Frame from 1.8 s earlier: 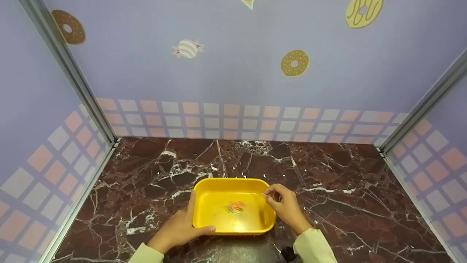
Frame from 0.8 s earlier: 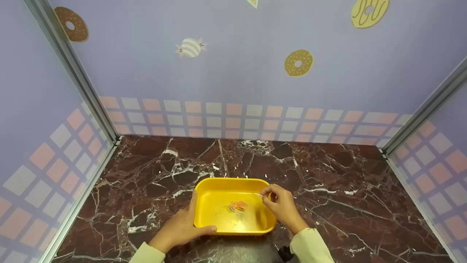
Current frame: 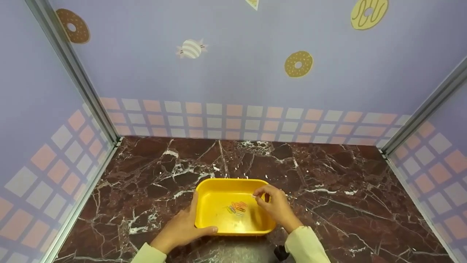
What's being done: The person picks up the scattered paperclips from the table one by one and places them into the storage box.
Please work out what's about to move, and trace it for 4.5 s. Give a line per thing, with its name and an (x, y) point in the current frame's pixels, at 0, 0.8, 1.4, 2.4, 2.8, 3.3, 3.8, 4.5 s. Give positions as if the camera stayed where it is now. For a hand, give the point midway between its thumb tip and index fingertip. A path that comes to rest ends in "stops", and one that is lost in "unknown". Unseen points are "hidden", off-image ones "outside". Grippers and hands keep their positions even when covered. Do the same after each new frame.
right hand: (252, 194) (244, 193) (261, 188) (287, 194) (284, 197) (282, 198) (280, 197) (281, 201)

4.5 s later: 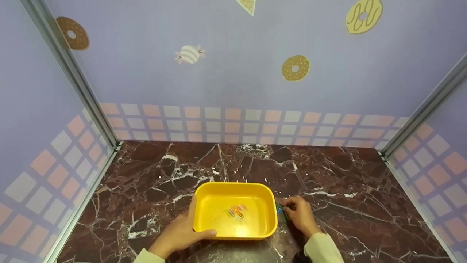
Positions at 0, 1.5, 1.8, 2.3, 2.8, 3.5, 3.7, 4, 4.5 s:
green paperclip: (281, 206) (279, 198) (276, 197) (272, 197) (265, 197) (254, 197) (250, 198) (246, 198) (244, 198)
right hand: (281, 204) (278, 196) (275, 196) (271, 195) (264, 194) (252, 194) (249, 195) (245, 195) (242, 195)

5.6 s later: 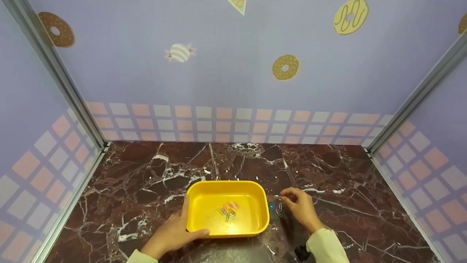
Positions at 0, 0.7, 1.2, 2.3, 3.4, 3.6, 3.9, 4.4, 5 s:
blue paperclip: hidden hidden hidden (272, 206) (275, 206) (274, 204) (272, 202) (269, 196) (264, 193)
right hand: (279, 193) (273, 202) (270, 203) (271, 204) (273, 202) (274, 201) (272, 199) (269, 194) (262, 192)

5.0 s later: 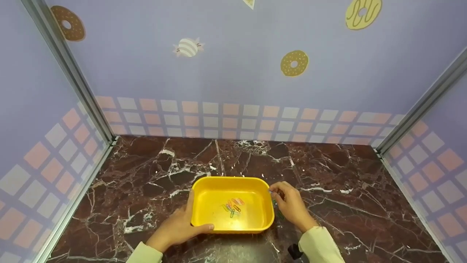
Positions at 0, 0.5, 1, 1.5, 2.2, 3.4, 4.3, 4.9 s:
blue paperclip: (269, 190) (261, 191) (254, 192) (251, 193) (246, 195) (237, 210) stops
right hand: (267, 189) (261, 190) (254, 191) (250, 192) (245, 194) (245, 193) (259, 188) (267, 188)

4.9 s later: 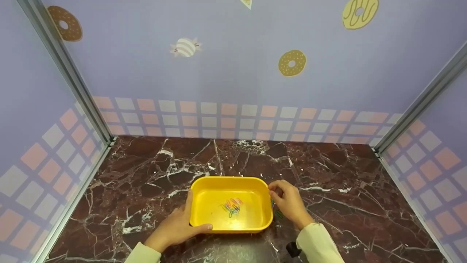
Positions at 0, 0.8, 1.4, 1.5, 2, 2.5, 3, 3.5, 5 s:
dark green paperclip: hidden hidden hidden hidden (275, 203) (280, 203) (284, 203) (286, 201) (284, 197)
right hand: (266, 188) (271, 194) (268, 196) (267, 196) (271, 200) (278, 202) (282, 199) (285, 199) (282, 194)

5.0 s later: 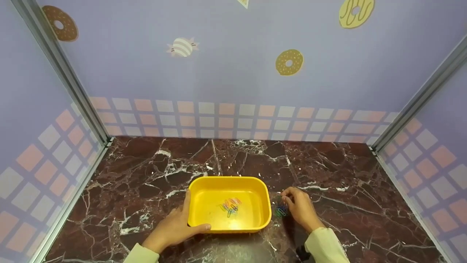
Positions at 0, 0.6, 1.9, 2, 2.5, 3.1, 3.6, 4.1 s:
dark green paperclip: (282, 196) (279, 192) (263, 190) (261, 191) (253, 193) (245, 195) (241, 195) (233, 198)
right hand: (280, 194) (277, 190) (260, 187) (259, 187) (251, 191) (243, 193) (239, 194) (237, 192)

